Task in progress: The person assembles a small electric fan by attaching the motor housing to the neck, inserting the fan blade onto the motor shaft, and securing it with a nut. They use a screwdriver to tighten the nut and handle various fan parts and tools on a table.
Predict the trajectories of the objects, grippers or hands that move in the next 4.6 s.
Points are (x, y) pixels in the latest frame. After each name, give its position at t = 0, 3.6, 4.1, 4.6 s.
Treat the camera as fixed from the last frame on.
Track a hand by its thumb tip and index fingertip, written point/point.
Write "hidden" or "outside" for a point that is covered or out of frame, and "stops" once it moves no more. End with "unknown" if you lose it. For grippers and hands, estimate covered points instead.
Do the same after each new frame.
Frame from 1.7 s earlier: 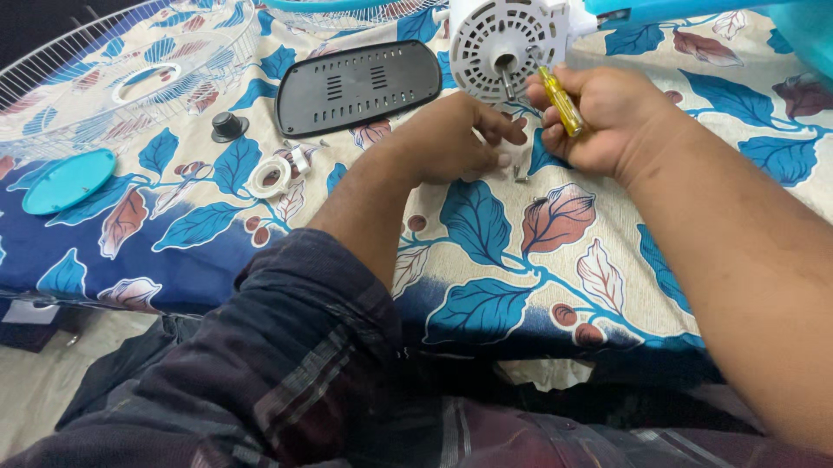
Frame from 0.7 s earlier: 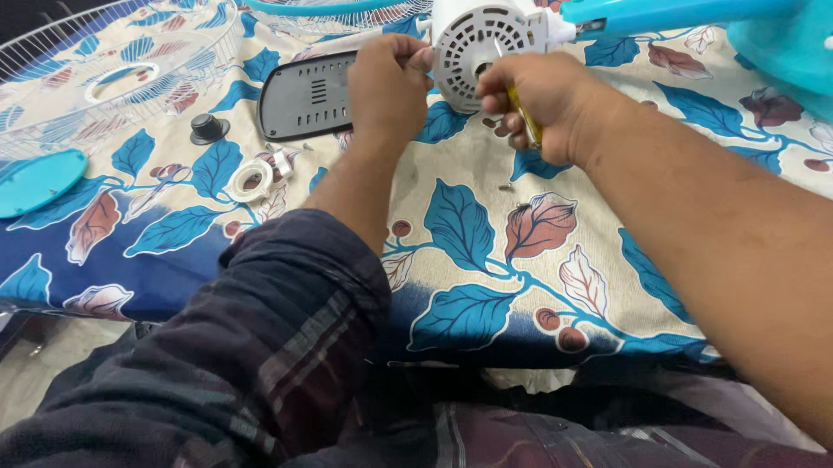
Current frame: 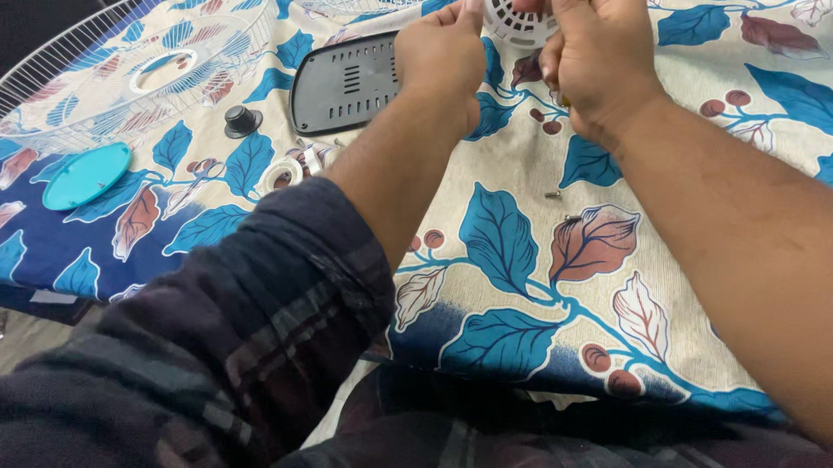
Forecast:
yellow-handled screwdriver: (562, 96) (612, 15) (597, 17) (597, 32)
right hand: outside/(540, 12) outside outside outside

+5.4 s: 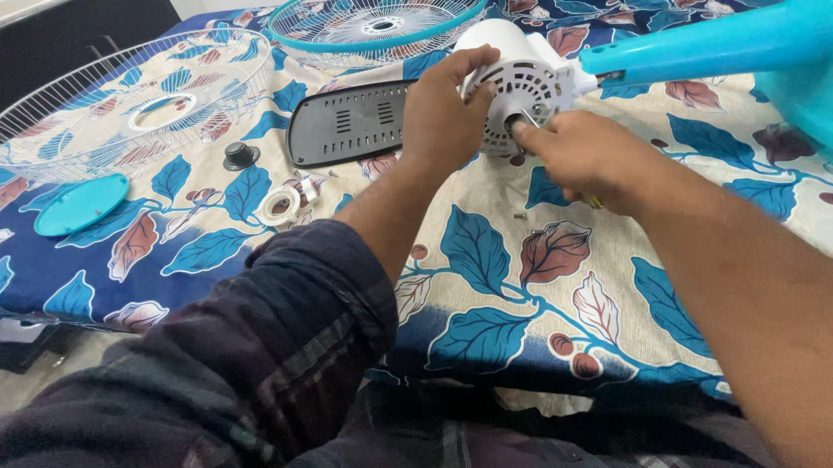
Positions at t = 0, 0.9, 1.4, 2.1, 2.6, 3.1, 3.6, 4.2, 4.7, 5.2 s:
yellow-handled screwdriver: (588, 196) hidden hidden hidden (611, 194) stops
white fan motor housing on teal stand: (513, 88) (517, 92) (517, 92) (522, 87) (514, 76) (498, 64) (505, 46) (505, 40) (509, 31) outside
left hand: (489, 87)/(489, 51) (458, 168)/(453, 159) (499, 140)/(496, 147) (519, 127)/(533, 138) (519, 97)/(552, 98) (517, 76)/(547, 76) (534, 57)/(533, 79) (537, 46)/(535, 79) (546, 34)/(545, 67) outside/(570, 35)
right hand: (524, 138)/(539, 169) (523, 200)/(525, 191) (530, 180)/(550, 156) (585, 128)/(586, 129) (616, 91)/(604, 71) (539, 102)/(525, 20) (542, 79)/(549, 2) (537, 83)/outside (567, 33)/(556, 6) outside

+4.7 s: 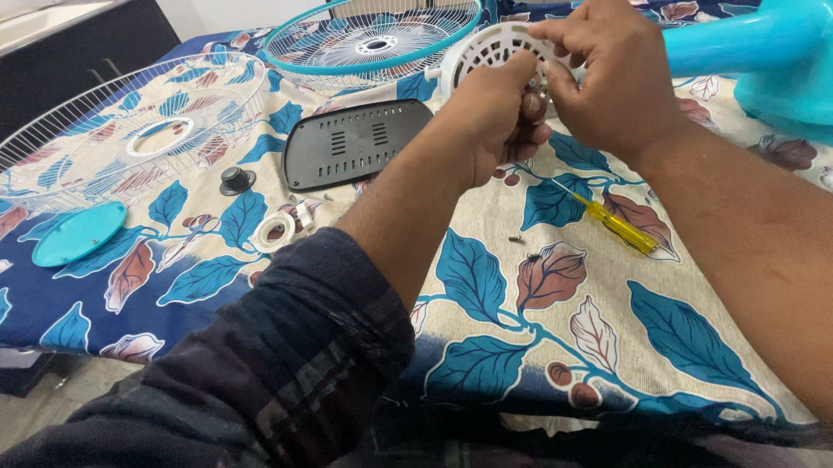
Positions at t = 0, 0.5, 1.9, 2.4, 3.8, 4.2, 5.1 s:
white fan motor housing on teal stand: (497, 60) (500, 17) (494, 27) (498, 33) stops
left hand: (534, 61)/(534, 93) (561, 8)/(556, 64) (560, 29)/(562, 62) (560, 31)/(561, 73) (559, 45)/(564, 84) stops
right hand: (553, 61)/(541, 37) (563, 4)/(559, 22) (542, 19)/(543, 12) (517, 29)/(545, 31) (538, 24)/(545, 23) (549, 24)/(547, 27) (540, 35)/(541, 39)

